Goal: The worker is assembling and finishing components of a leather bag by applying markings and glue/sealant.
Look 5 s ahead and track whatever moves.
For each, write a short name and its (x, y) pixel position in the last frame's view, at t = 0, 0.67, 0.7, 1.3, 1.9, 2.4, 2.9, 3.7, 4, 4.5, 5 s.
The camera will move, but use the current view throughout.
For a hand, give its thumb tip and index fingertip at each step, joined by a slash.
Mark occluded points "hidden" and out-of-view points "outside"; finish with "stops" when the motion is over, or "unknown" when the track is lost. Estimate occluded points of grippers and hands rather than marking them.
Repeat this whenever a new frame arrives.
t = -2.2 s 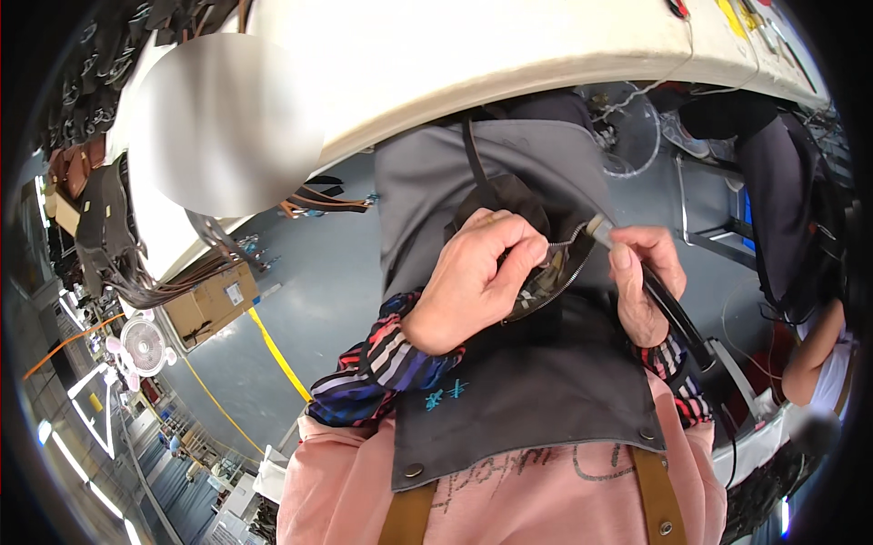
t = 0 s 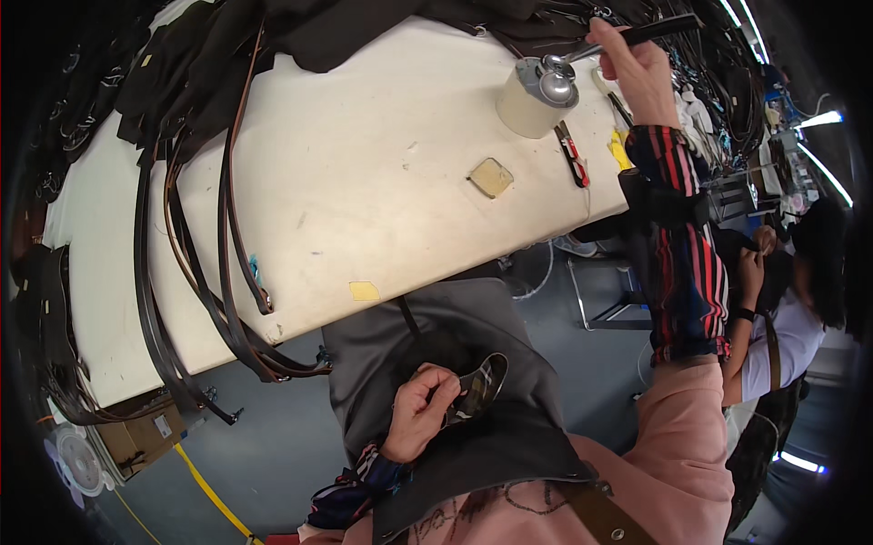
black-handled brush with metal ferrule: (634, 35) (638, 232) (627, 280) (567, 403) (560, 413) (551, 414) (532, 385) (563, 372) (567, 388) (566, 390) (538, 407)
left hand: (456, 381)/(459, 391) (470, 394)/(471, 397) (471, 395)/(472, 397) (487, 392)/(487, 396) (486, 390)/(487, 392) (484, 383)/(485, 385) (456, 378)/(457, 384) (477, 393)/(474, 396) stops
right hand: (591, 26)/(587, 41) (614, 210)/(609, 203) (591, 263)/(586, 263) (533, 381)/(541, 386) (525, 394)/(529, 395) (515, 389)/(522, 394) (507, 370)/(513, 370) (525, 363)/(525, 364) (527, 376)/(531, 376) (527, 375)/(531, 378) (504, 393)/(511, 391)

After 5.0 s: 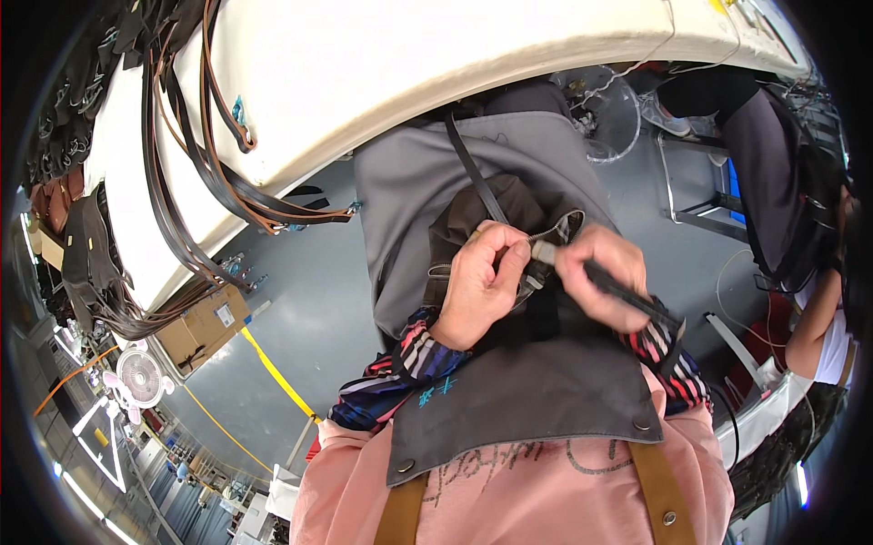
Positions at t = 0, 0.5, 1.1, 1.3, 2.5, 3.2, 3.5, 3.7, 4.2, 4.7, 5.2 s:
dark brown zippered bag with plaid lining and strap: (511, 223) (511, 217) (495, 229) (494, 257) (477, 278) (482, 276) (484, 282) (477, 281) (474, 286) (500, 258) (466, 269)
black-handled brush with metal ferrule: (607, 285) (669, 235) outside outside stops
left hand: (527, 246)/(526, 249) (529, 240)/(528, 244) (501, 247)/(504, 248) (507, 244)/(507, 253) (451, 246)/(460, 242) (454, 244)/(461, 242) (457, 252)/(465, 247) (454, 246)/(462, 240) (404, 217)/(423, 240) (418, 233)/(428, 263) (402, 232)/(407, 249)
right hand: (564, 255)/(573, 254) (619, 191)/(630, 202) (539, 59)/(551, 64) (517, 250)/(527, 237) (479, 279)/(494, 273) (481, 276)/(499, 274) (481, 277)/(499, 273) (479, 275)/(498, 273) (477, 289)/(493, 284) (452, 356)/(473, 339) (478, 349)/(492, 330)

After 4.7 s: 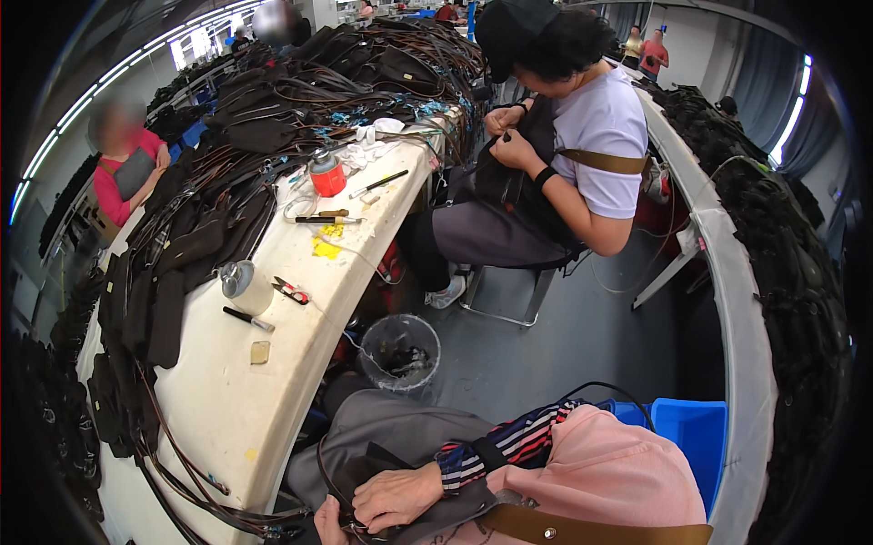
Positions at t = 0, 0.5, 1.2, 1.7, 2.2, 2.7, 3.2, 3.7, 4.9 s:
dark brown zippered bag with plaid lining and strap: (366, 480) (349, 494) (354, 485) (355, 468) (360, 466) (356, 463) (365, 463) (336, 462) (338, 464)
left hand: (329, 498)/(350, 510) (321, 502)/(332, 509) (305, 501)/(338, 485) (335, 475)/(331, 486) (348, 475)/(360, 472) (339, 480)/(354, 481) (384, 480)/(369, 476) (348, 471)/(332, 470) (361, 481)/(356, 461)
right hand: (375, 533)/(381, 520) (366, 516)/(370, 506) (337, 471)/(348, 465) (338, 446)/(356, 449) (371, 453)/(377, 453) (367, 448)/(378, 450) (342, 453)/(371, 451) (331, 456)/(325, 452) (369, 468)/(352, 462)

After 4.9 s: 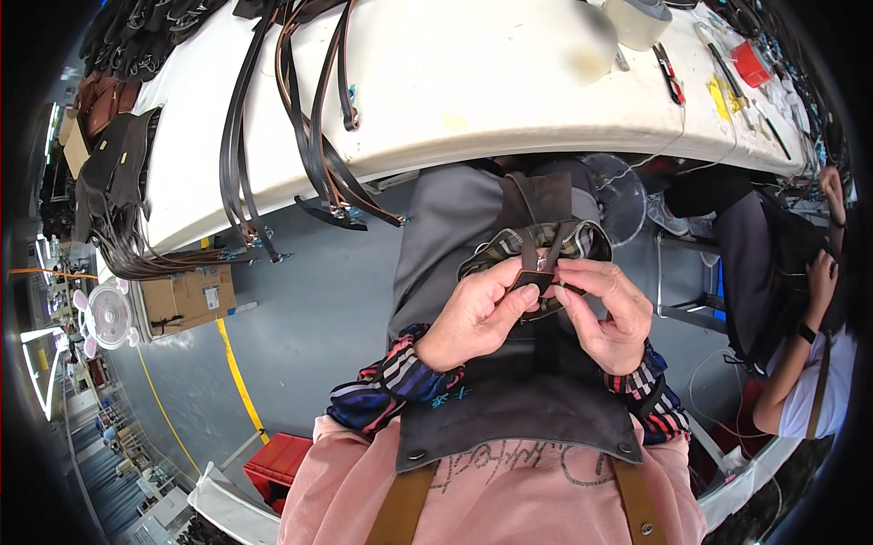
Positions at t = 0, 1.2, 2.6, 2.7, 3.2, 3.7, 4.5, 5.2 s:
dark brown zippered bag with plaid lining and strap: (537, 248) (483, 275) (489, 179) (479, 204) (471, 206) (353, 271) (410, 156) (422, 147)
black-handled brush with metal ferrule: (615, 49) (615, 49) (615, 49) (615, 49) (615, 49) (615, 49) (603, 27) outside
left hand: (534, 291)/(550, 265) (458, 176)/(469, 195) (344, 337)/(345, 317) (298, 317)/(312, 287) (445, 221)/(484, 203) (303, 180)/(340, 140) (465, 102)/(473, 89) (452, 103)/(464, 100)
right hand: (559, 292)/(566, 275) (458, 265)/(484, 235) (595, 140)/(586, 57) (571, 155)/(530, 70) (526, 187)/(464, 101) (365, 212)/(300, 155) (619, 52)/(628, 48) outside

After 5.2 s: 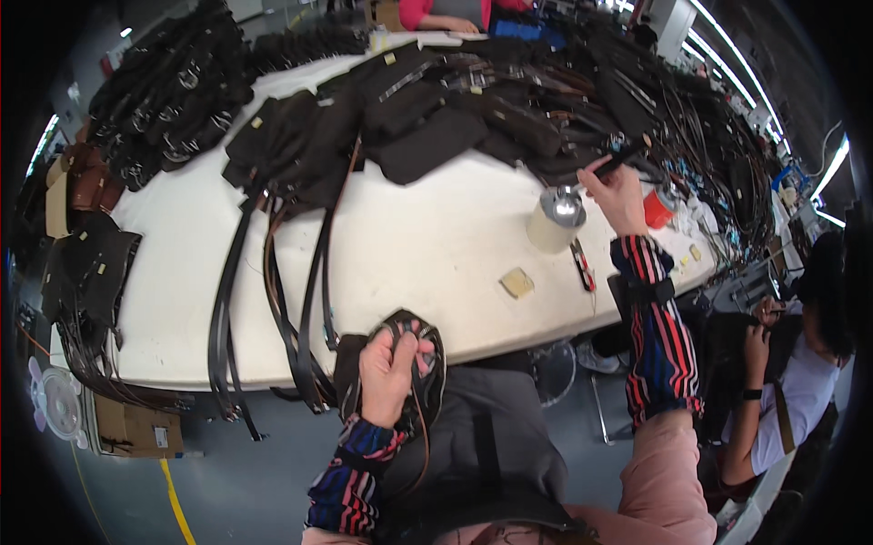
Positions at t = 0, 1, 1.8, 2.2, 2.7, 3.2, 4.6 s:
black-handled brush with metal ferrule: (608, 166) (487, 355) (459, 366) (470, 349) (471, 347) (473, 344) (483, 336)
left hand: (412, 333)/(420, 327) (425, 333)/(434, 326) (429, 338)/(433, 330) (430, 336)/(433, 342) stops
right hand: (582, 174)/(586, 175) (455, 324)/(459, 326) (450, 327)/(455, 332) (448, 326)/(454, 329) (449, 324)/(458, 331) (455, 320)/(462, 323) (459, 313)/(465, 320)

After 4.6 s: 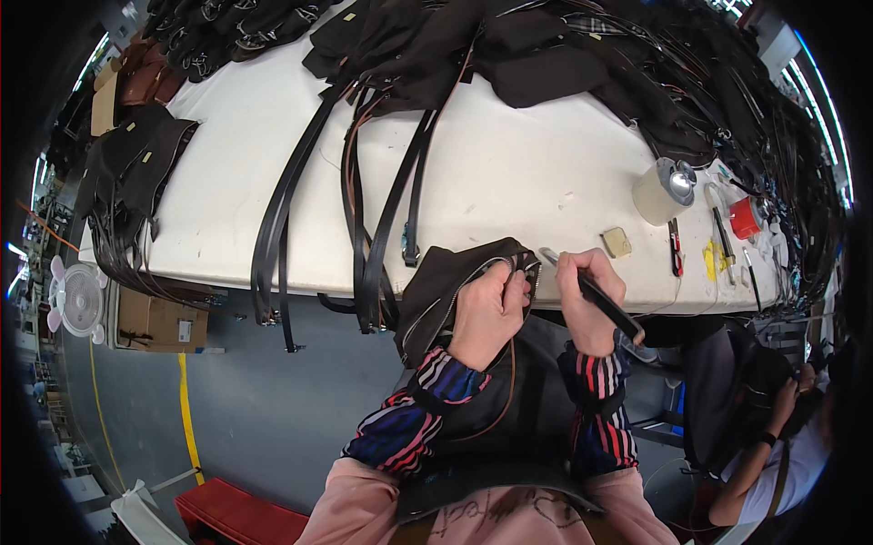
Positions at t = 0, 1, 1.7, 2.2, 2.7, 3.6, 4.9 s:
dark brown zippered bag with plaid lining and strap: (454, 292) (462, 290) (459, 291) (453, 289) (454, 295) (506, 344) (479, 246)
black-handled brush with metal ferrule: (593, 292) (726, 163) (610, 290) (574, 298) (593, 281) (576, 171) (576, 171)
left hand: (522, 273)/(523, 276) (513, 274)/(516, 263) (518, 277)/(524, 260) (520, 277)/(528, 272) (523, 278)/(531, 269) (471, 337)/(510, 285) (482, 314)/(499, 270)
right hand: (559, 257)/(562, 266) (707, 153)/(704, 164) (573, 252)/(573, 261) (543, 258)/(548, 268) (561, 248)/(564, 262) (517, 358)/(566, 297) (563, 288)/(549, 235)

